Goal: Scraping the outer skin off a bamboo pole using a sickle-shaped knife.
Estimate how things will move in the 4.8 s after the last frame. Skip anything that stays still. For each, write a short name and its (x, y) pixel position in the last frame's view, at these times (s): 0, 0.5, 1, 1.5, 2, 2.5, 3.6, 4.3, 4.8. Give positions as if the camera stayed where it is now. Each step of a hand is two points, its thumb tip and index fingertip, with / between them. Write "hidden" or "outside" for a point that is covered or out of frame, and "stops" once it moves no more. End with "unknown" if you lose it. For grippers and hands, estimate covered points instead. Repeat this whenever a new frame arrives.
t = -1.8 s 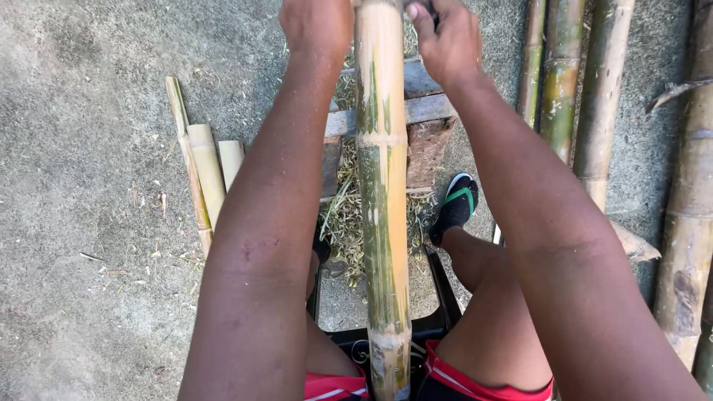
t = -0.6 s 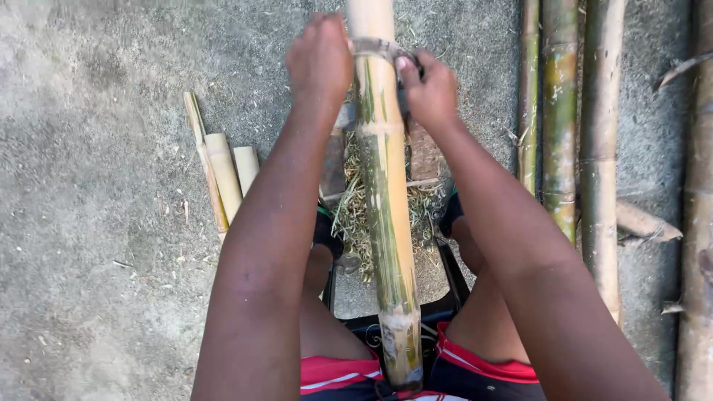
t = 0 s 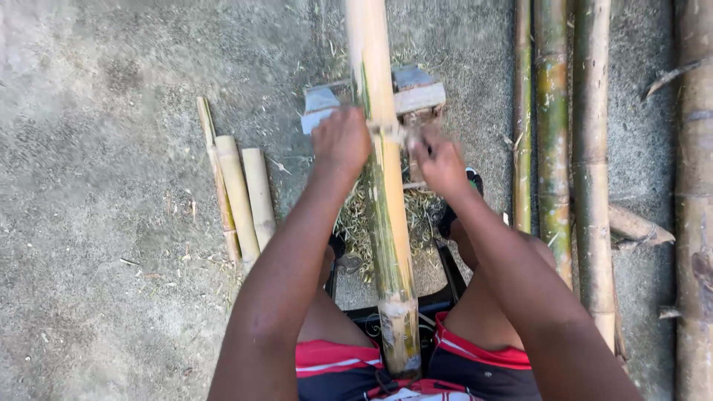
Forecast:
sickle-shaped knife: (394, 133) (387, 85) (386, 56) (400, 161) (391, 61) (398, 122) (401, 145) (402, 258) (393, 124)
left hand: (354, 123)/(355, 121) (350, 88)/(349, 80) (351, 60)/(344, 60) (365, 154)/(364, 148) (349, 43)/(350, 39) (368, 114)/(363, 107) (365, 143)/(359, 143) (369, 268)/(363, 267) (356, 129)/(353, 131)
right hand: (415, 141)/(419, 135) (406, 94)/(413, 94) (403, 64)/(411, 73) (416, 164)/(419, 160) (405, 74)/(411, 79) (414, 133)/(423, 136) (414, 151)/(422, 151) (418, 266)/(424, 261) (407, 132)/(415, 133)

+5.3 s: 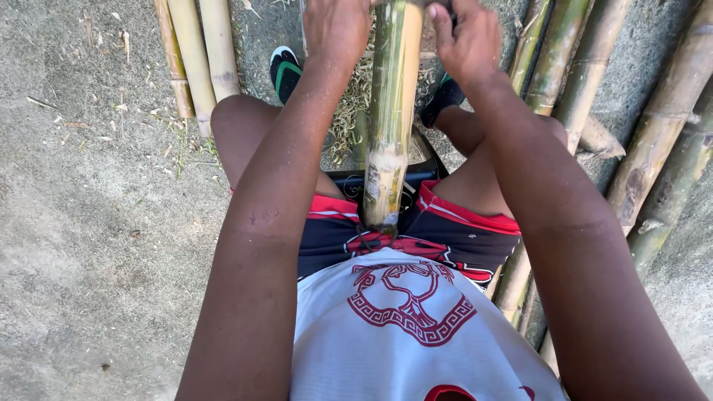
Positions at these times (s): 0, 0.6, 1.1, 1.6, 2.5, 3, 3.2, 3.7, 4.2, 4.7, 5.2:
sickle-shaped knife: (411, 46) (404, 115) (418, 48) (424, 30) (408, 147) outside outside (422, 85) (410, 73) (405, 22) (402, 128)
right hand: (436, 8)/(443, 10) (424, 121)/(433, 127) (431, 58)/(437, 64) (437, 38)/(440, 42) (425, 142)/(428, 137) outside/(449, 6) outside/(446, 3) (435, 94)/(441, 101) (428, 83)/(430, 82) (419, 30)/(432, 42) (419, 134)/(430, 136)

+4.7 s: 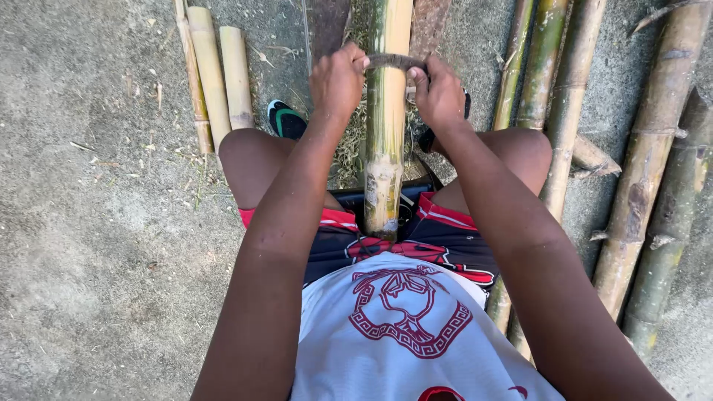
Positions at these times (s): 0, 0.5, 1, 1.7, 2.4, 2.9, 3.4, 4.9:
sickle-shaped knife: (399, 61) (399, 152) (414, 76) (418, 118) (417, 106) outside hidden outside
left hand: (365, 60)/(361, 60) (367, 154)/(366, 153) (375, 74)/(378, 75) (387, 115)/(382, 117) (382, 111)/(380, 111) outside outside outside
right hand: (411, 68)/(424, 78) (415, 157)/(426, 159) (427, 86)/(428, 88) (429, 126)/(434, 130) (433, 113)/(440, 111) outside outside outside

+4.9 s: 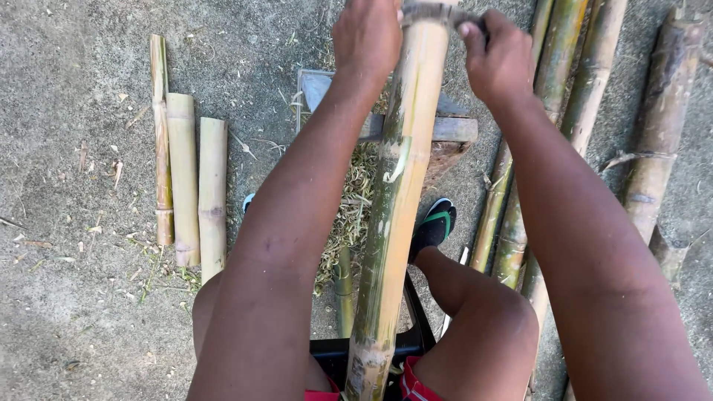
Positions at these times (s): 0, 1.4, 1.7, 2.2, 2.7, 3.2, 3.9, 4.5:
sickle-shaped knife: (443, 12) (419, 148) (410, 182) (418, 141) (410, 203) (427, 147) (461, 191) (440, 177)
partly scraped thick bamboo pole: (401, 173) (401, 173) (401, 173) (401, 173) (401, 173) (401, 173) (404, 139) (405, 141)
left hand: (395, 16)/(391, 17) (371, 135)/(370, 140) (369, 174)/(366, 175) (375, 129)/(371, 134) (374, 199)/(364, 199) (396, 137)/(388, 130) (398, 226)/(381, 204) (417, 232)/(375, 203)
right hand: (464, 26)/(477, 38) (439, 165)/(446, 175) (426, 196)/(434, 198) (438, 155)/(444, 164) (427, 211)/(437, 214) (444, 162)/(441, 157) (467, 232)/(453, 242) (461, 207)/(450, 216)

